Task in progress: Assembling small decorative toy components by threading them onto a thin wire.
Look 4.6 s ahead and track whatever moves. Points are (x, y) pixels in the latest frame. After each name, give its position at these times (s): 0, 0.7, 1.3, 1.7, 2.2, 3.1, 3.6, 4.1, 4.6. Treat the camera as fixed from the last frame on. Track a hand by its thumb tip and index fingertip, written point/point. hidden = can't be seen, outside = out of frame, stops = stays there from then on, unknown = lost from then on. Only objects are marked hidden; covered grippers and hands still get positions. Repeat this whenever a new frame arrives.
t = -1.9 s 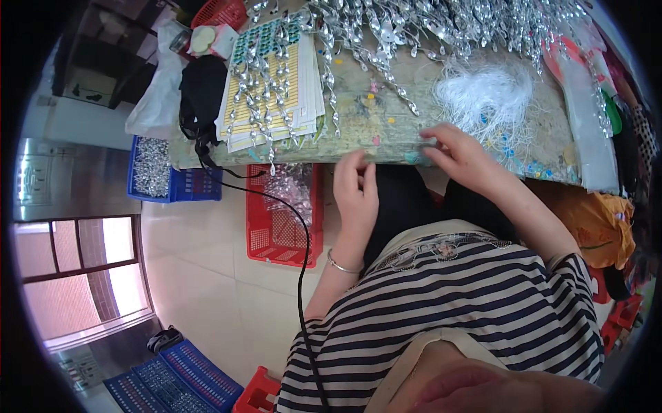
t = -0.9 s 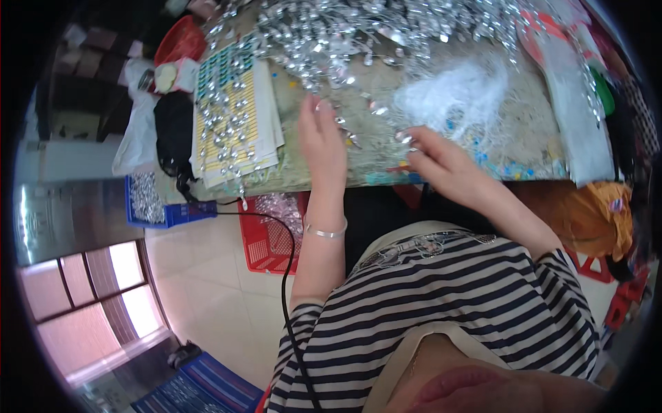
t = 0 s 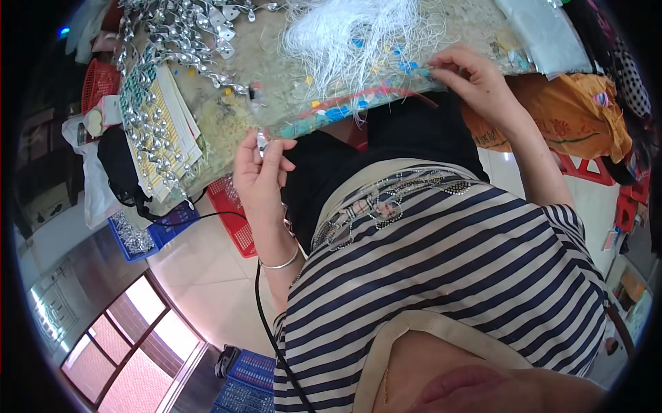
silver twisted icicle ornament: (261, 136) (300, 119) (262, 66) (254, 70) (246, 75) (241, 59) (221, 152) (265, 123) (239, 108)
red plastic string: (357, 97) (357, 76) (321, 44) hidden hidden (260, 90) stops
thin white thread: hidden hidden hidden hidden hidden hidden (284, 60) (276, 94) (252, 113)
left hand: (275, 141)/(267, 128) (302, 134)/(305, 116) (298, 71)/(300, 63) (274, 76)/(224, 34) (243, 98)/(216, 56) (245, 74)/(245, 55) (227, 166)/(216, 152) (251, 133)/(257, 91) (251, 121)/(236, 87)
right hand: (441, 77)/(435, 64) (417, 81)/(418, 78) (379, 32)/(379, 36) outside (327, 63)/(308, 52) (317, 32)/(307, 26) (315, 50)/(304, 54) (280, 91)/(270, 93) (279, 89)/(250, 51)

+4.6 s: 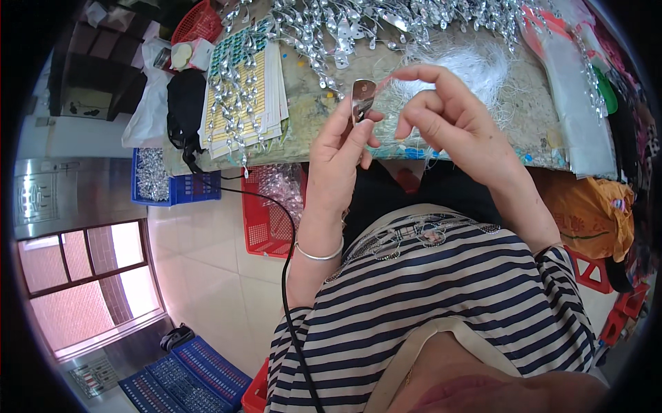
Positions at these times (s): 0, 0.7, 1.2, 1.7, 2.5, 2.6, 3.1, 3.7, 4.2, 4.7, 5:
silver twisted icicle ornament: (360, 108) (366, 117) (371, 120) (385, 140) (369, 188) (369, 189) (382, 189) (356, 195) (323, 228) stops
thin white thread: (383, 116) (370, 109) (376, 112) (389, 122) (404, 160) (404, 160) (398, 176) (406, 163) (413, 154) (406, 146) (404, 146)
left hand: (367, 123)/(362, 92) (383, 141)/(365, 101) (389, 145)/(372, 105) (388, 157)/(386, 120) (383, 191)/(390, 161) (384, 192)/(390, 162) (395, 168)/(401, 160) (359, 173)/(363, 168) (404, 156)/(410, 151) (392, 162)/(400, 159) (396, 166)/(404, 161)
right hand: (414, 109)/(399, 74) (400, 122)/(388, 92) (401, 122)/(390, 93) (400, 124)/(390, 101) (401, 134)/(397, 138) (400, 134)/(397, 139) (386, 145)/(385, 150) (479, 127)/(476, 127) (415, 146)/(417, 143) (423, 129)/(416, 130) (410, 145)/(402, 146)

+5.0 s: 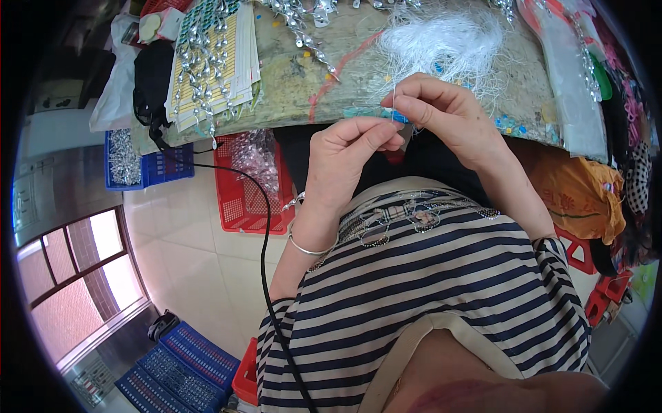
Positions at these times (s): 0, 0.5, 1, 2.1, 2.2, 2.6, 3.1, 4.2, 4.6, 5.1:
silver twisted icicle ornament: (300, 197) (300, 196) (300, 197) (304, 196) (307, 193) (312, 188) (309, 192) (306, 200) (307, 194) (302, 198)
thin white thread: (394, 106) (397, 116) (398, 123) (399, 114) (399, 115) (408, 119) (416, 124) (394, 125) (391, 122) (382, 119)
left hand: (385, 128)/(393, 124) (394, 134)/(402, 130) (402, 143)/(410, 141) (386, 123)/(391, 118) (387, 122)/(393, 120) (396, 124)/(400, 123) (401, 125)/(408, 124) (382, 127)/(385, 120) (388, 135)/(386, 135) (379, 131)/(381, 128)
right hand: (401, 104)/(392, 106) (399, 96)/(388, 91) (398, 112)/(388, 108) (423, 107)/(406, 107) (420, 115)/(404, 110) (419, 124)/(406, 113) (427, 114)/(431, 105) (406, 133)/(407, 129) (399, 120)/(399, 130) (405, 108)/(397, 107)

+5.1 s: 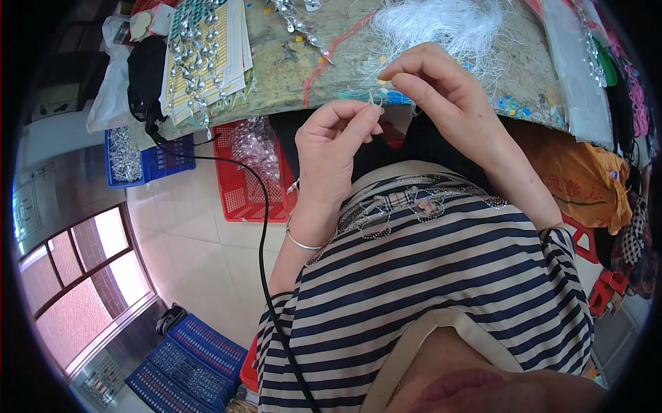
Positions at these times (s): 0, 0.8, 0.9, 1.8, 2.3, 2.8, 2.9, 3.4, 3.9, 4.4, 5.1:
silver twisted icicle ornament: (295, 185) (298, 176) (298, 177) (297, 180) (294, 183) (289, 182) (288, 183) (283, 191) (326, 122) (158, 60) (187, 54)
thin white thread: (375, 99) (380, 104) (380, 103) (387, 103) (385, 104) (393, 113) (395, 109) (410, 93) (365, 44) (233, 34) (157, 49)
left hand: (373, 112)/(376, 109) (378, 118)/(379, 107) (376, 116)/(379, 109) (383, 116)/(381, 108) (383, 115)/(381, 105) (380, 116)/(383, 108) (379, 122)/(383, 115) (372, 150)/(379, 135) (319, 153)/(318, 135) (170, 75)/(156, 73) (199, 62)/(187, 69)
right hand: (400, 88)/(392, 86) (396, 108)/(395, 101) (395, 110)/(396, 104) (401, 104)/(389, 97) (395, 101)/(386, 101) (398, 75)/(395, 88) (415, 55)/(414, 70) (457, 7)/(455, 21) outside (351, 92)/(345, 92) (274, 69)/(277, 69)

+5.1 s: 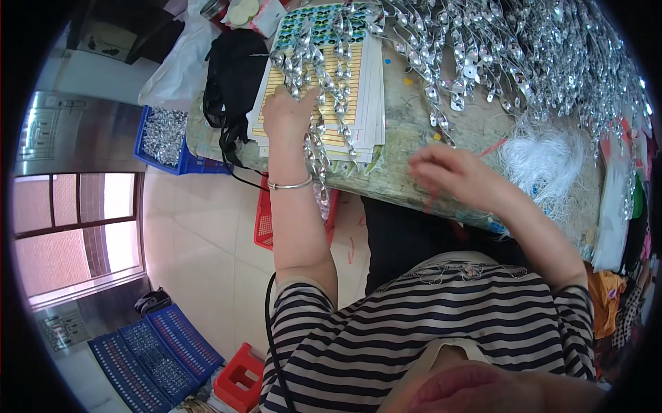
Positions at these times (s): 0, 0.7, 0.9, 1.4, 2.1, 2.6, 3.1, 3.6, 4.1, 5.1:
bunch of silver twisted ornaments: (316, 98) (312, 80) (306, 84) (306, 78) (312, 75) (310, 93) stops
silver twisted icicle ornament: hidden hidden hidden hidden (461, 62) (499, 94) (532, 76) (503, 190) (478, 180) (483, 222)
left hand: (305, 95)/(285, 94) (308, 88)/(296, 86) (303, 74)/(289, 80) (319, 86)/(292, 67) (349, 106)/(328, 89) (438, 184)/(434, 169) (453, 188)/(452, 174) (525, 201)/(516, 132) (468, 197)/(473, 197) (478, 233)/(478, 235)
right hand: (418, 169)/(412, 163) (322, 103)/(328, 82) (315, 111)/(314, 90) (387, 97)/(390, 69) (466, 81)/(466, 65) (507, 118)/(510, 111) (543, 114)/(540, 90) (511, 231)/(501, 212) (544, 213)/(542, 203) (525, 244)/(523, 236)

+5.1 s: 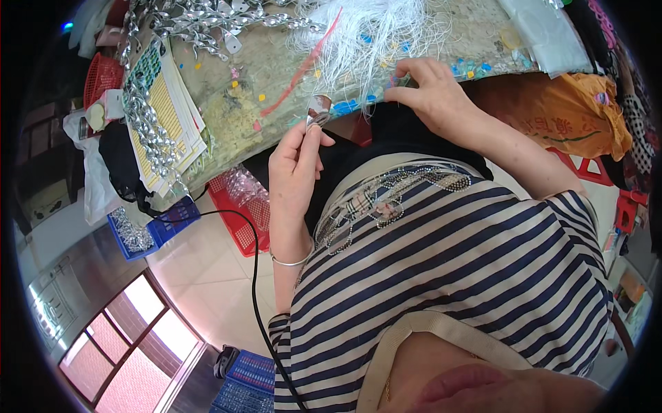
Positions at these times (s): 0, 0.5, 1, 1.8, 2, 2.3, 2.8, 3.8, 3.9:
silver twisted icicle ornament: (316, 116) (315, 115) (297, 110) (281, 115) (282, 116) (288, 118) (297, 127) hidden hidden
thin white thread: hidden hidden (356, 6) (273, 96) (273, 96) (278, 93) (298, 93) hidden hidden
left hand: (314, 131)/(326, 131) (315, 131)/(326, 131) (296, 127)/(314, 124) (286, 134)/(274, 101) (287, 134)/(275, 99) (297, 140)/(278, 102) (312, 150)/(289, 107) (320, 158)/(317, 137) (321, 157)/(319, 138)
right hand: (412, 100)/(396, 94) (409, 61)/(402, 60) outside (292, 101)/(281, 81) (292, 102)/(282, 83) (285, 103)/(284, 86) (304, 108)/(306, 87) (305, 139)/(312, 139) (306, 139)/(313, 138)

